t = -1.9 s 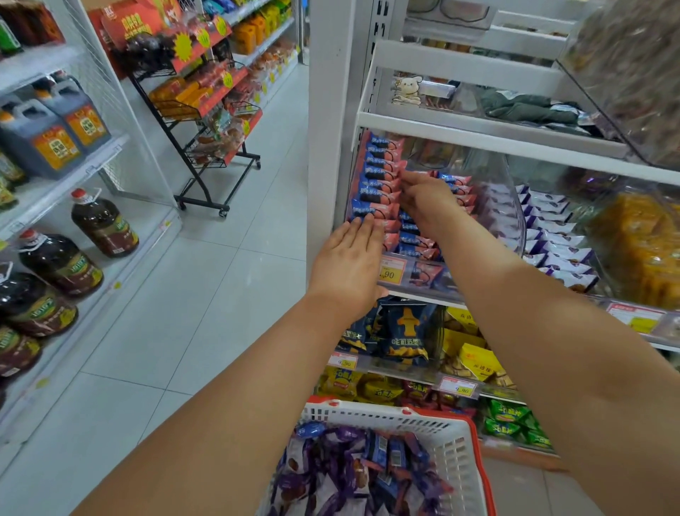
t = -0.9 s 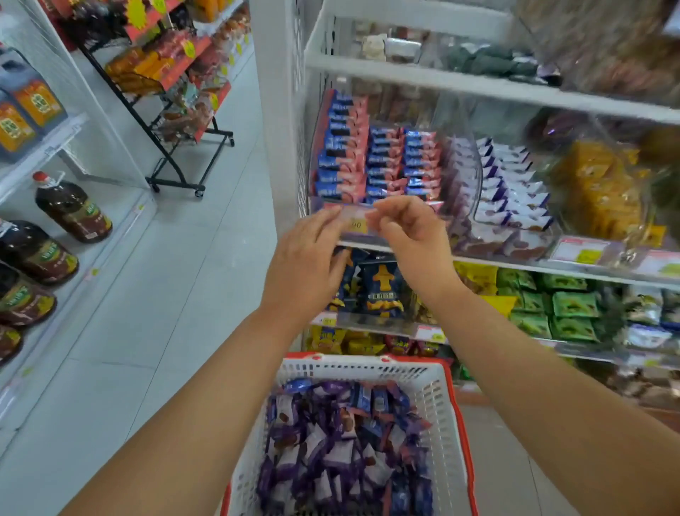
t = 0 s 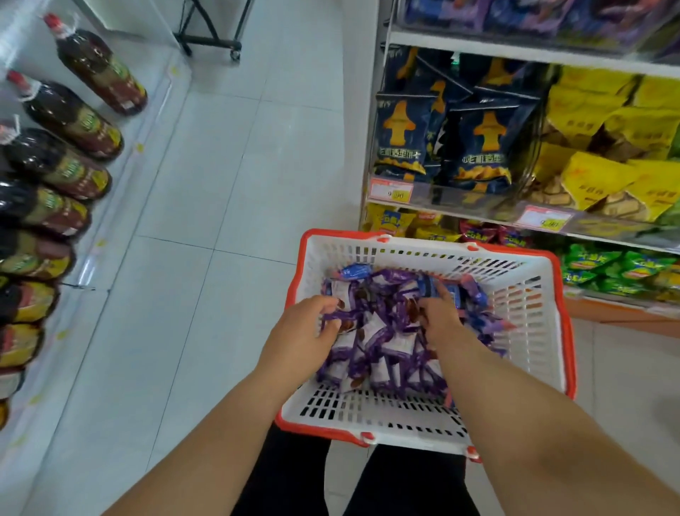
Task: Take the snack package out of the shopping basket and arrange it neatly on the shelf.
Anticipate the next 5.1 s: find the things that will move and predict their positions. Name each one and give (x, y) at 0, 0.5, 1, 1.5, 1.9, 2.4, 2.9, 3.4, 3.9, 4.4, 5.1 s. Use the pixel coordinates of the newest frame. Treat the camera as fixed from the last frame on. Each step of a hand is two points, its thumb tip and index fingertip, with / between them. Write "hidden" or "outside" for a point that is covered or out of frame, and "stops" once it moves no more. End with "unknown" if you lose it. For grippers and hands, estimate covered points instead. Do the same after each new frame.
blue and pink cookie packet: (427, 288) (443, 283) (515, 175) (589, 46) outside outside outside outside outside outside outside
left hand: (337, 316)/(338, 295) (410, 279)/(405, 250) (510, 194)/(511, 149) (597, 24)/(599, 2) outside outside outside outside outside outside outside
right hand: (419, 303)/(432, 285) (434, 293)/(425, 294) (533, 201)/(496, 210) (615, 72)/(619, 71) outside outside outside outside outside outside outside

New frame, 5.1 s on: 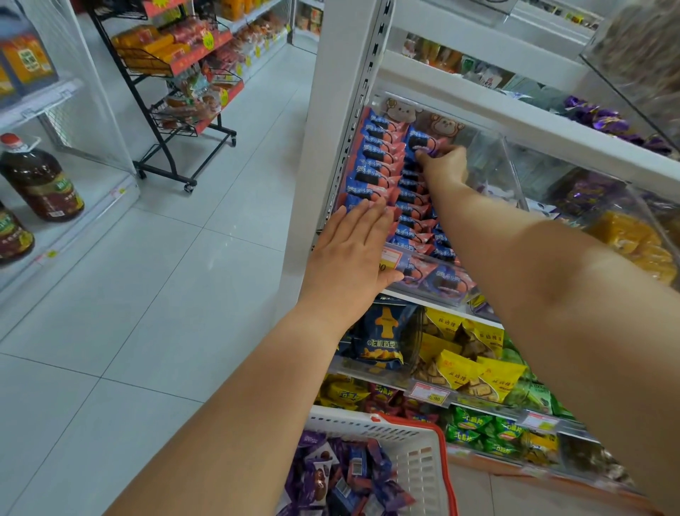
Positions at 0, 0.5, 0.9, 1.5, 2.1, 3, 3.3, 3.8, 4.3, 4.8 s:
blue and pink cookie packet: (424, 144) (422, 140) (423, 147) (414, 161) (419, 147) (423, 152) (425, 145) stops
blue and pink cookie packet: (344, 496) (344, 496) (344, 496) (344, 496) (344, 496) (344, 496) (344, 496) (344, 496) (346, 489) (370, 468)
left hand: (399, 268)/(383, 203) (401, 267)/(384, 202) (402, 266)/(385, 203) (405, 261)/(389, 196) (404, 262)/(389, 195) (386, 301)/(392, 255) (362, 381)/(362, 352) (290, 495)/(293, 464) (285, 487)/(285, 460) (368, 457)/(369, 437)
right hand: (417, 149)/(440, 152) (427, 144)/(443, 139) (423, 155)/(437, 156) (428, 160)/(437, 159) (427, 148)/(437, 148) (433, 179)/(436, 174) (385, 361)/(389, 360) (345, 510)/(351, 476) (333, 507)/(357, 488) (381, 453)/(344, 464)

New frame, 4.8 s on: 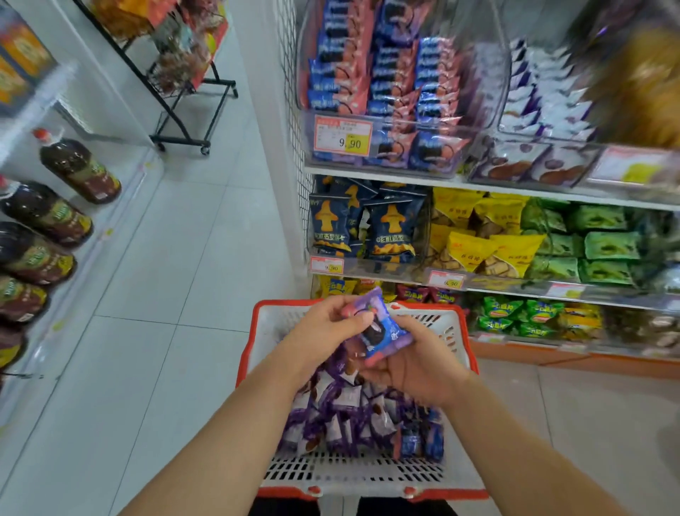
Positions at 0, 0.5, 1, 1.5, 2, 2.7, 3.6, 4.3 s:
blue and pink cookie packet: (376, 327) (397, 230) (426, 26) (405, 20) (398, 21) (397, 23) (396, 25) (392, 28)
left hand: (369, 314)/(371, 302) (401, 228)/(384, 191) (374, 85)/(357, 38) (376, 90)/(358, 52) (375, 89)/(356, 48) (377, 89)/(353, 50) (374, 87)/(354, 52) (372, 86)/(351, 55)
right hand: (385, 315)/(354, 327) (410, 232)/(405, 226) (414, 41)/(434, 50) (389, 30)/(410, 25) (392, 33)/(413, 23) (389, 33)/(410, 40) (397, 39)/(410, 28) (397, 23)/(421, 20)

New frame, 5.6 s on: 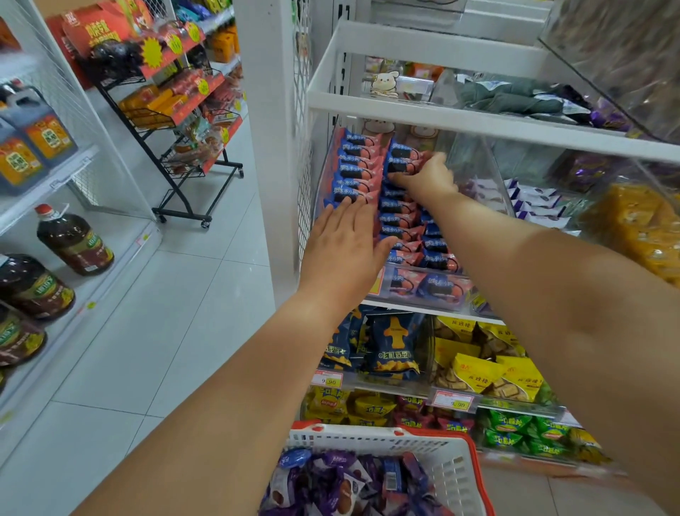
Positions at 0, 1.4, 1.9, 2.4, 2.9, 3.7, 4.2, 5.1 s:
blue and pink cookie packet: (392, 476) (392, 476) (392, 476) (375, 485) (381, 451) (413, 171) (406, 175) (403, 177)
left hand: (389, 232)/(364, 200) (401, 383)/(397, 353) outside/(343, 485) (323, 508)/(319, 475) (369, 452)/(364, 423) (386, 272)/(368, 211) (389, 288)/(369, 210) (387, 292)/(367, 209)
right hand: (389, 172)/(430, 161) (418, 356)/(423, 339) (404, 502)/(401, 471) (367, 507)/(371, 472) (385, 475)/(387, 441) (405, 176)/(419, 177) (400, 183)/(417, 182) (401, 184)/(415, 185)

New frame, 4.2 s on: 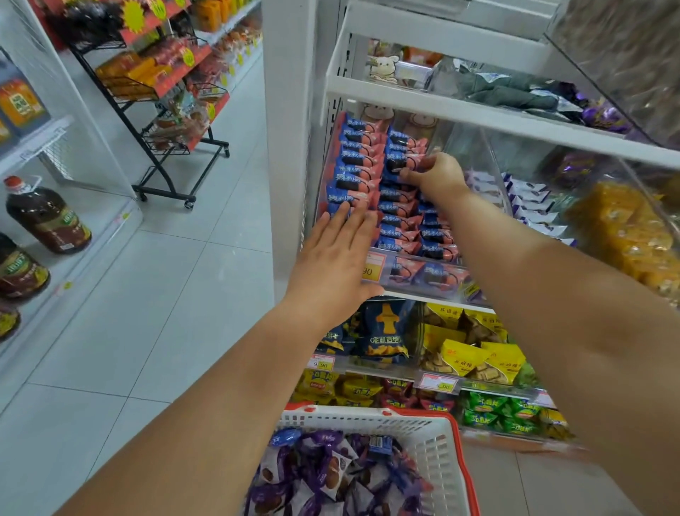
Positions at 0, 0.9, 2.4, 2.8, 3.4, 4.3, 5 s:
blue and pink cookie packet: (405, 468) (405, 468) (405, 468) (405, 468) (405, 468) (408, 482) (384, 432)
left hand: (387, 275)/(371, 198) (385, 279)/(369, 197) (409, 187)/(401, 189) (408, 185)/(402, 180) (414, 189)/(413, 182) (349, 492)/(354, 466) (378, 450)/(375, 427)
right hand: (398, 172)/(414, 171) (399, 172)/(413, 174) (434, 152)/(434, 151) (416, 150)/(425, 150) (453, 212)/(442, 184) outside/(407, 498) (407, 442)/(405, 420)

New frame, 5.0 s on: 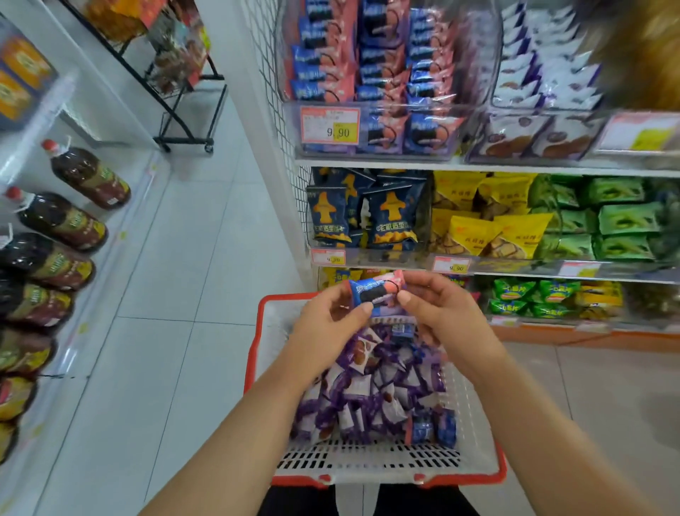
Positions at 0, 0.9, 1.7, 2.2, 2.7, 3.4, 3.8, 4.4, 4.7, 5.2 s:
blue and pink cookie packet: (378, 290) (380, 28) (385, 34) stops
blue and pink cookie packet: (430, 357) (430, 357) (430, 357) (430, 357) (432, 360) (374, 320) (360, 281) (388, 206) (410, 32) (383, 51)
left hand: (372, 303)/(370, 288) (366, 120)/(341, 50) (370, 128)/(342, 50) (383, 272)/(384, 254) (364, 382)/(367, 365) (377, 333)/(366, 312) (363, 272)/(354, 251) (381, 216)/(377, 197) (374, 118)/(352, 57) (373, 133)/(349, 52)
right hand: (398, 294)/(398, 279) (378, 37)/(394, 38) (390, 34)/(432, 16) (403, 244)/(405, 239) (429, 388)/(430, 353) (387, 321)/(379, 333) (374, 319)/(376, 264) (386, 223)/(392, 210) (399, 47)/(422, 49) (378, 59)/(391, 55)

